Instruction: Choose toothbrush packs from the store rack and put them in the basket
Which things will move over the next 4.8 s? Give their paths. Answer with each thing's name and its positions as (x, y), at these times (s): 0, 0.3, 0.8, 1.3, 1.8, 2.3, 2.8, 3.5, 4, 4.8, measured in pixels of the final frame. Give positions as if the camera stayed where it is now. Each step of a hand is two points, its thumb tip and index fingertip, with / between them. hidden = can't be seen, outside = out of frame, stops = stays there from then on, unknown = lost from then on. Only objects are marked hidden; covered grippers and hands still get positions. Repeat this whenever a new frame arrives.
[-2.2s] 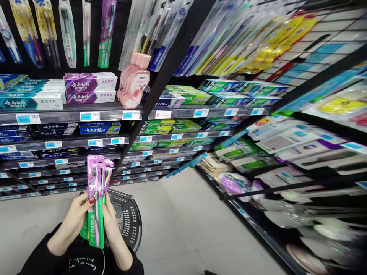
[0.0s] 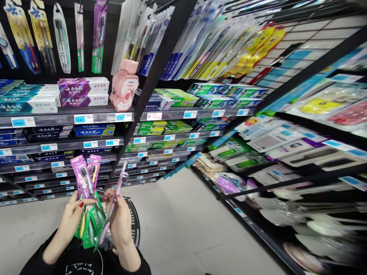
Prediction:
bunch of purple and green toothbrush packs: (87, 202) (80, 197) (79, 198) (79, 197) (78, 196) (79, 197) (90, 203) (73, 196) (76, 199) (80, 203)
Darlie pack with pink toothbrush: (114, 203) (125, 213) (125, 209) (111, 200) (119, 190) (112, 206) (98, 204) (125, 213) (125, 203) (114, 205)
left hand: (86, 200)/(93, 200) (84, 204)/(85, 198) (82, 205)/(84, 199) (81, 205)/(84, 199) (81, 205)/(83, 199) (82, 204)/(85, 199) (92, 210)/(102, 201) (78, 197)/(81, 190) unknown
right hand: (116, 192)/(110, 197) (119, 193)/(121, 196) (123, 195)/(119, 209) (112, 191)/(114, 195) (124, 174)/(123, 179) (116, 196)/(113, 197) (92, 198)/(99, 191) (133, 190)/(122, 189) (134, 186)/(123, 185) (105, 192)/(106, 183)

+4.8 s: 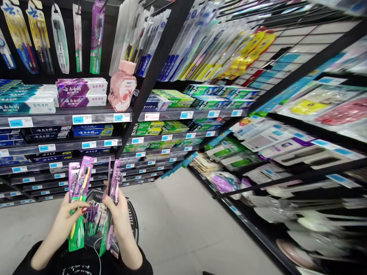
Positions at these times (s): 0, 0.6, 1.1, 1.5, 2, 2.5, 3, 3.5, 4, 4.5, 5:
bunch of purple and green toothbrush packs: (79, 203) (86, 202) (83, 203) (89, 200) (96, 193) (83, 203) (92, 214) (91, 203) (64, 194) (70, 196) (93, 198)
Darlie pack with pink toothbrush: (112, 205) (109, 203) (99, 206) (100, 208) (105, 198) (107, 205) (119, 203) (108, 199) (117, 194) (113, 201) hidden
left hand: (85, 205)/(90, 201) (86, 199)/(92, 196) (86, 202)/(92, 198) (91, 208)/(100, 203) (89, 208)/(84, 186) (87, 199)/(88, 185) (106, 224)/(102, 203) (103, 215)/(96, 194) (69, 188)/(70, 181) (70, 186)/(79, 184) (95, 194)/(91, 193)
right hand: (104, 193)/(105, 183) (104, 188)/(105, 185) (100, 193)/(100, 183) (95, 194)/(102, 187) (91, 194)/(100, 184) (111, 190)/(109, 186) (123, 193)/(120, 189) (112, 186)/(103, 184) (125, 173)/(117, 172) (122, 186)/(108, 181) unknown

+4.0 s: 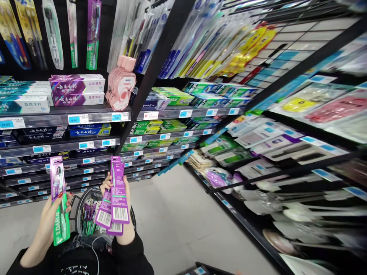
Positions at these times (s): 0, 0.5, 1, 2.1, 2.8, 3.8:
bunch of purple and green toothbrush packs: (60, 200) (66, 202) (90, 203) (88, 204) (86, 207) (91, 222)
Darlie pack with pink toothbrush: (116, 199) (111, 207) hidden hidden hidden hidden
left hand: (65, 193)/(66, 185) (65, 192)/(75, 189) (92, 199)/(89, 198) (94, 202)/(92, 186) (89, 201)/(89, 201) (93, 208)/(93, 205)
right hand: (123, 176)/(115, 175) (120, 191)/(105, 185) unknown

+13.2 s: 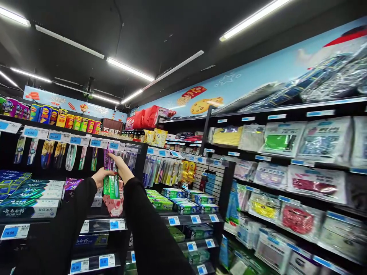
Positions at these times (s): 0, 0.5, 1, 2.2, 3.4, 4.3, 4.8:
bunch of purple and green toothbrush packs: (111, 176) (114, 173) (115, 175) outside outside outside outside
left hand: (114, 167)/(117, 169) (116, 164)/(116, 163) (116, 165)/(116, 165) outside outside outside outside
right hand: (109, 152)/(107, 152) (110, 145)/(108, 145) (115, 151)/(111, 147) outside/(59, 265) outside outside outside

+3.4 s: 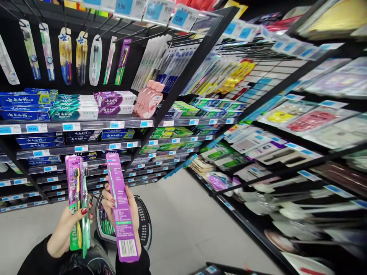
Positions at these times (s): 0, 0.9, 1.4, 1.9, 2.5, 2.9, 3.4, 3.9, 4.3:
bunch of purple and green toothbrush packs: (77, 203) (86, 196) (87, 201) (83, 211) (87, 204) (79, 205) stops
Darlie pack with blue toothbrush: (122, 208) (120, 193) (129, 205) (116, 196) (102, 187) (92, 189) stops
Darlie pack with green toothbrush: (85, 210) (95, 204) (92, 208) (85, 213) (95, 205) (107, 216) (120, 209) (128, 206) (145, 222)
left hand: (87, 206)/(87, 201) (101, 203)/(100, 200) (95, 212)/(96, 199) (84, 222)/(93, 204) (100, 222)/(102, 207) (91, 212)/(92, 204) (88, 214)/(88, 205) (88, 215)/(88, 202) (88, 214)/(87, 195)
right hand: (124, 184)/(112, 177) (113, 185)/(121, 184) (129, 185)/(113, 178) unknown

